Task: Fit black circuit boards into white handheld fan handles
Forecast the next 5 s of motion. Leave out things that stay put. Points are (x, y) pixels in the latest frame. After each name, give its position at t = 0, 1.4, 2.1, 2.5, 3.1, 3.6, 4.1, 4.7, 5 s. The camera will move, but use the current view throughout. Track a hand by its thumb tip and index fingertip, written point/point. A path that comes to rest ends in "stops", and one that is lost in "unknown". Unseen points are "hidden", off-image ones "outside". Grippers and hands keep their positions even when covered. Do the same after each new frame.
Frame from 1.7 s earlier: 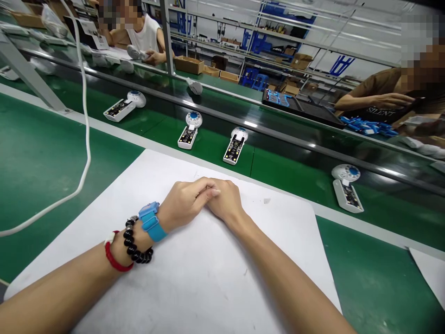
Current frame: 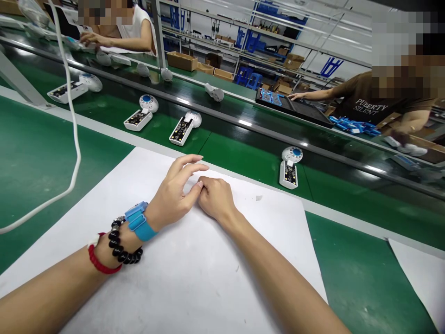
left hand: (196, 181)/(207, 169) (196, 191)/(211, 174) (189, 196)/(211, 174) (191, 197)/(212, 174) (192, 195)/(212, 176) (191, 197)/(212, 176) (191, 195)/(213, 176) stops
right hand: (203, 187)/(196, 192) (194, 193)/(192, 195) (190, 197)/(191, 199) (188, 198)/(194, 200) (191, 198)/(192, 195) (190, 200)/(194, 199) (191, 199)/(193, 197) (191, 203)/(195, 204) (191, 203)/(193, 202)

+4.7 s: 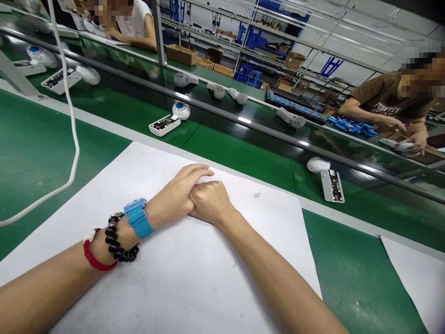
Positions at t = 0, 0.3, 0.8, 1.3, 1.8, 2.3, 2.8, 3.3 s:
right hand: (189, 200)/(193, 201) (189, 201)/(191, 200) (189, 203)/(192, 203) (187, 197)/(187, 195) (188, 199)/(190, 200) (188, 202)/(190, 201) (187, 202)/(189, 200) (186, 199)/(185, 195)

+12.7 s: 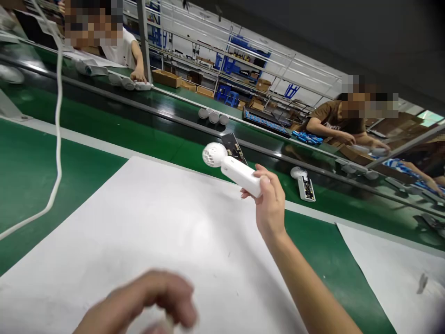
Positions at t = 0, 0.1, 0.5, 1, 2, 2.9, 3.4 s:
white handheld fan with black circuit board: (233, 168) (229, 173) (221, 179) (212, 192) (221, 206) (228, 206) (229, 205)
right hand: (262, 176)/(248, 173) (258, 200)/(248, 196) (222, 219)/(218, 216) (244, 202)/(226, 210) (238, 201)/(235, 206) (244, 204)/(238, 211) (244, 206)/(238, 212)

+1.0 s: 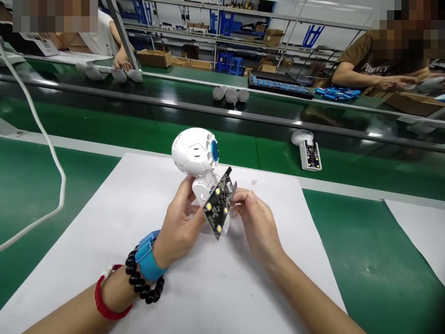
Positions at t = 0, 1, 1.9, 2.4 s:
white handheld fan with black circuit board: (207, 184) (222, 198) (229, 197) (230, 197)
left hand: (218, 201)/(211, 172) (215, 191)/(228, 193) (220, 195)/(231, 188) (218, 197)/(232, 188)
right hand: (248, 191)/(228, 202) (242, 191)/(240, 196) (248, 195)/(242, 203) (249, 198)/(242, 205)

